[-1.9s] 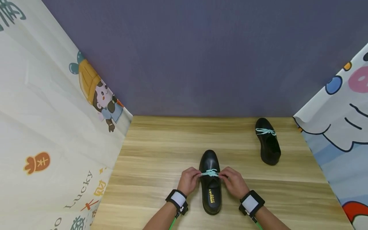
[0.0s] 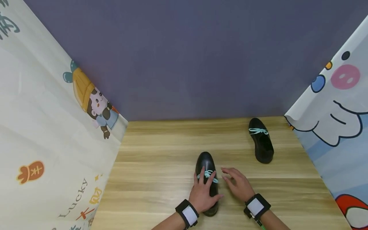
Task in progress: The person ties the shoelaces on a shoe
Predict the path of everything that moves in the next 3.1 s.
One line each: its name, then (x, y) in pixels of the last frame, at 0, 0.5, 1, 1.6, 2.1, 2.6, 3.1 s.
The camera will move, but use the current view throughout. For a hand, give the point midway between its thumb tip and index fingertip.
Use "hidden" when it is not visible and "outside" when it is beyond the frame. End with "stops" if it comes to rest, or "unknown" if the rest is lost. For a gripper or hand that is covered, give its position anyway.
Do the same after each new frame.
black leather shoe with light blue laces: (207, 183) (212, 175) (217, 165) (221, 163) (230, 154) (234, 147) (236, 145)
left hand: (221, 185) (223, 175) (226, 159) (222, 156) (232, 147) (235, 141) (235, 142)
right hand: (225, 175) (233, 175) (229, 172) (226, 169) (240, 174) (236, 182) (233, 186)

